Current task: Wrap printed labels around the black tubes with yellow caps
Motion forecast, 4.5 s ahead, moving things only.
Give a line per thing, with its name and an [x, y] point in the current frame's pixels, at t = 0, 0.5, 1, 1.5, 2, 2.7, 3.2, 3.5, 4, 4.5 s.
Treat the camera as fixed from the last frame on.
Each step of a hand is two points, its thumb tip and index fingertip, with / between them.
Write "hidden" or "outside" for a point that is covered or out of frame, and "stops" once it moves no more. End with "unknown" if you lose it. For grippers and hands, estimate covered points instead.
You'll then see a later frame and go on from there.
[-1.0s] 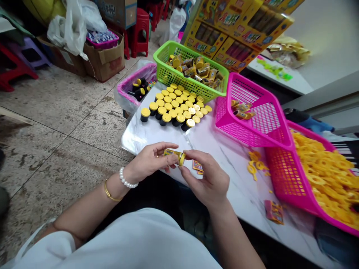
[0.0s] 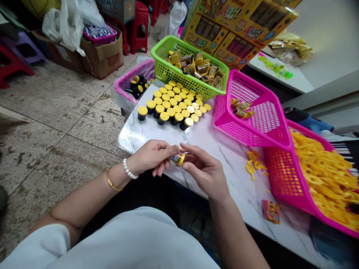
black tube with yellow cap: [178, 158] [171, 166] [191, 146] hidden hidden hidden hidden hidden hidden hidden
yellow printed label sleeve: [177, 157] [171, 165] [190, 145] hidden hidden hidden hidden hidden hidden hidden
black tube with yellow cap: [142, 113] [142, 113] [142, 113] [143, 113] [165, 138] stops
yellow printed label sleeve: hidden hidden hidden [197, 159] [194, 159] [181, 158] [176, 158] [175, 158] [157, 161] [158, 169]
left hand: [183, 147]/[172, 160] [179, 145]/[172, 169] [178, 141]/[175, 150] [148, 117]/[143, 112] [176, 150]/[168, 143] [178, 164]/[175, 154] [175, 155]/[169, 161] [171, 158]/[170, 166] [149, 160]/[149, 160] [133, 155]/[136, 157]
right hand: [178, 164]/[177, 151] [176, 170]/[177, 165] [202, 148]/[203, 143] [199, 159]/[196, 158] [194, 162]/[191, 160] [181, 158]/[181, 167] [198, 157]/[200, 162] [178, 162]/[173, 167] [162, 161]/[160, 171] [160, 163]/[156, 176]

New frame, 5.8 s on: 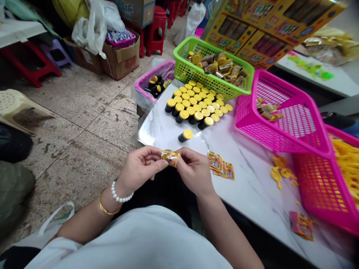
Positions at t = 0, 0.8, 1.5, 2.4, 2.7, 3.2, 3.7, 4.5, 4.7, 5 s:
black tube with yellow cap: [186, 136] [194, 150] [199, 150] [230, 135] [228, 143] [233, 145] [230, 145] [230, 144] [229, 145] [229, 141]
yellow printed label sleeve: [171, 157] [175, 149] [193, 146] [229, 133] [228, 141] [234, 144] [231, 143] [230, 143] [230, 144] [229, 140]
left hand: [170, 162]/[165, 157] [177, 146]/[174, 147] [190, 147]/[184, 135] [250, 140]/[240, 137] [255, 131]/[234, 136] [253, 133]/[228, 143] [246, 129]/[232, 145] [242, 132]/[230, 147] [244, 135]/[228, 146] [241, 128]/[229, 144]
right hand: [172, 156]/[173, 164] [202, 155]/[204, 143] [194, 159]/[206, 148] [240, 141]/[237, 138] [242, 147]/[240, 140] [243, 147]/[244, 140] [237, 151]/[239, 148] [237, 148]/[239, 144] [235, 149]/[236, 147] [236, 146]/[235, 141]

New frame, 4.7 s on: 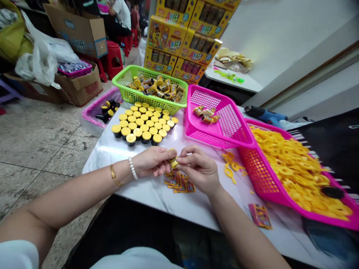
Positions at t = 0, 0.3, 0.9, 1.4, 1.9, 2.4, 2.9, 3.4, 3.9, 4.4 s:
black tube with yellow cap: [174, 161] [172, 158] [160, 183] [162, 181] [178, 124] [194, 114] [210, 105] [218, 131] stops
yellow printed label sleeve: [173, 161] [172, 156] [159, 180] [160, 179] [178, 124] [194, 114] [210, 105] [218, 131] stops
black tube with yellow cap: [131, 140] [131, 140] [131, 140] [131, 140] [131, 140] [131, 140] [131, 140] [131, 140] [132, 148] [137, 160]
left hand: [181, 149]/[172, 163] [177, 144]/[171, 162] [162, 183]/[159, 191] [157, 188]/[160, 190] [157, 185]/[158, 183] [154, 185]/[158, 185] [153, 188]/[153, 185] [129, 157]/[129, 153] [121, 160]/[123, 158] [132, 167]/[136, 153]
right hand: [176, 165]/[177, 164] [175, 163]/[173, 158] [161, 192]/[161, 185] [177, 185]/[172, 190] [198, 126]/[198, 127] [177, 125]/[178, 119] [205, 112]/[217, 110] [174, 144]/[176, 133] [131, 150]/[133, 145] [138, 168]/[134, 165]

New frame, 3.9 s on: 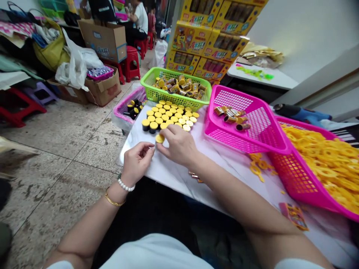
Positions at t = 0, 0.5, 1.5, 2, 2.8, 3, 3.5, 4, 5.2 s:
black tube with yellow cap: [160, 140] [165, 150] [164, 153] [164, 153] [164, 153] [164, 153] [164, 151] [158, 165] [159, 174]
yellow printed label sleeve: hidden hidden [174, 177] [161, 181] [150, 180] [146, 181] [147, 169] [146, 166] [148, 172]
left hand: [154, 147]/[154, 146] [162, 155]/[165, 143] [173, 182]/[168, 181] [151, 178]/[150, 178] [150, 185]/[151, 183] [145, 181]/[140, 185] [145, 169]/[144, 170] [144, 165]/[144, 165] [147, 166]/[145, 169]
right hand: [160, 140]/[161, 137] [167, 156]/[162, 154] [178, 186]/[172, 187] [164, 177]/[169, 196] [155, 182]/[156, 188] [158, 162]/[158, 155] [165, 156]/[164, 149] [160, 170]/[158, 160] [161, 176]/[159, 169]

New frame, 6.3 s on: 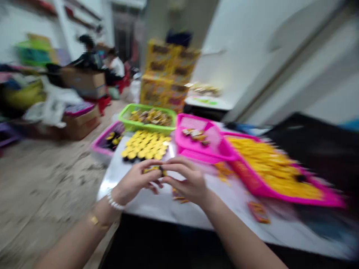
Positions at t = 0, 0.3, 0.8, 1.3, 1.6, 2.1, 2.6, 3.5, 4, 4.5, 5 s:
black tube with yellow cap: [158, 170] [172, 163] [172, 163] [173, 163] [177, 168] [171, 169] hidden hidden hidden hidden hidden
yellow printed label sleeve: [152, 170] [169, 163] [168, 163] [168, 163] [173, 167] [169, 169] hidden hidden hidden hidden hidden
yellow printed label sleeve: hidden hidden hidden hidden hidden hidden [179, 184] [159, 181] [150, 183] [140, 182] [141, 185]
left hand: [165, 166]/[166, 161] [179, 164]/[177, 162] [178, 165]/[171, 168] [177, 166]/[171, 162] [174, 161]/[170, 166] [175, 160]/[170, 169] [174, 164]/[169, 165] [154, 182]/[152, 182] [150, 187]/[150, 187] [137, 180]/[138, 180] [141, 181]/[139, 185]
right hand: [163, 175]/[162, 166] [176, 166]/[175, 162] [172, 169]/[173, 167] [174, 166]/[173, 165] [179, 171]/[177, 165] [172, 174]/[170, 170] [184, 176]/[182, 175] [162, 174]/[166, 187] [154, 179]/[156, 189] [143, 182]/[148, 192] [160, 157]/[161, 155]

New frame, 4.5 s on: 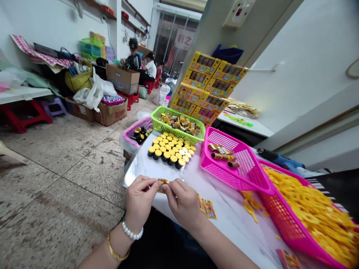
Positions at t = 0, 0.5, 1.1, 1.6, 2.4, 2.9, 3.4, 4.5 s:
black tube with yellow cap: [181, 164] [180, 163] [182, 175] [182, 174] [178, 186] stops
yellow printed label sleeve: [163, 183] [164, 187] [163, 185] [161, 189] [167, 184] [168, 185] [169, 183] [176, 186]
left hand: [160, 181]/[161, 181] [164, 183]/[161, 186] [164, 183]/[160, 186] [165, 189]/[159, 193] [168, 181]/[167, 183] [168, 181]/[166, 183] [179, 192]/[177, 183] [183, 190]/[179, 185]
right hand: [165, 185]/[167, 196] [181, 165]/[182, 164] [173, 183]/[175, 178] [176, 178]/[178, 174] [180, 188]/[182, 180] [178, 191]/[181, 184] [181, 196]/[182, 185] [182, 196]/[187, 178]

